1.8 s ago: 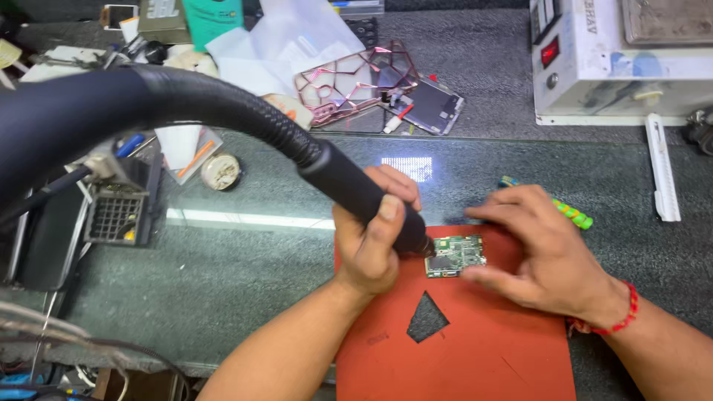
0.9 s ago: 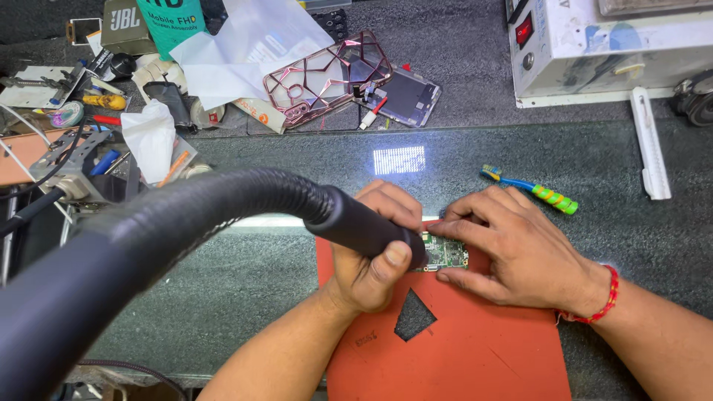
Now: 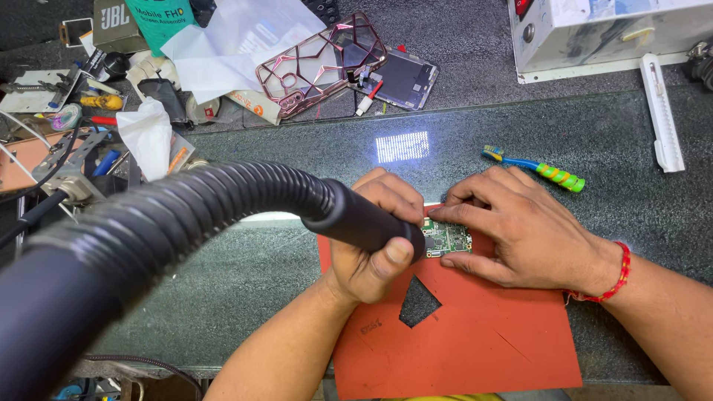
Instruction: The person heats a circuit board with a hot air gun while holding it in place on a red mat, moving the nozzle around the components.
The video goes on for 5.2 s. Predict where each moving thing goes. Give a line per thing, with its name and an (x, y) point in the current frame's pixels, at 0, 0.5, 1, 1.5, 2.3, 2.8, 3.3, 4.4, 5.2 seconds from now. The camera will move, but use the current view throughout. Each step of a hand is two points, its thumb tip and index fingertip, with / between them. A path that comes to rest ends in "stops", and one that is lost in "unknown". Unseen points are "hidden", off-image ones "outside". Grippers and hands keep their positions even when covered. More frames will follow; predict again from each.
black hot air gun with hose: (363, 219) (360, 221) (361, 220) (353, 214) (359, 211) (356, 211) (360, 214) (356, 212) (353, 208)
left hand: (413, 246)/(410, 219) (413, 238)/(406, 212) (412, 243)/(408, 216) (405, 232)/(401, 212) (403, 231)/(405, 211) (404, 224)/(400, 202) (409, 235)/(407, 211) (400, 228)/(404, 200) (389, 227)/(400, 197)

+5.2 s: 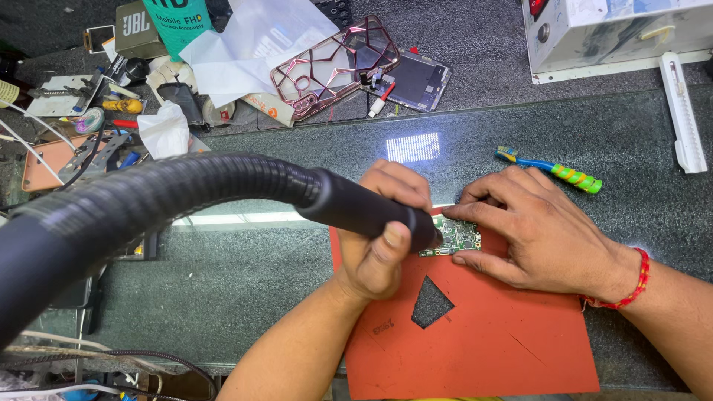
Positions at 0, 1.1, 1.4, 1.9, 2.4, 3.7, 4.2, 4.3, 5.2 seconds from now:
black hot air gun with hose: (367, 209) (376, 212) (373, 207) (374, 211) (374, 218) (392, 231) (382, 218) (361, 212) (372, 214)
small green circuit board: (450, 235) (449, 237) (449, 237) (450, 236) (449, 231) (453, 231) (441, 232) (436, 229) (444, 228)
left hand: (403, 227)/(413, 198) (420, 223)/(416, 198) (415, 218)/(414, 193) (420, 224)/(416, 199) (416, 231)/(419, 201) (430, 256)/(441, 218) (421, 231)/(428, 198) (393, 218)/(399, 184) (406, 227)/(413, 198)
right hand: (461, 263)/(453, 218) (459, 264)/(453, 219) (460, 264)/(452, 221) (461, 264)/(453, 219) (456, 261)/(463, 203) (468, 252)/(460, 206) (474, 254)/(452, 209) (474, 251)/(453, 208) (461, 255)/(454, 204)

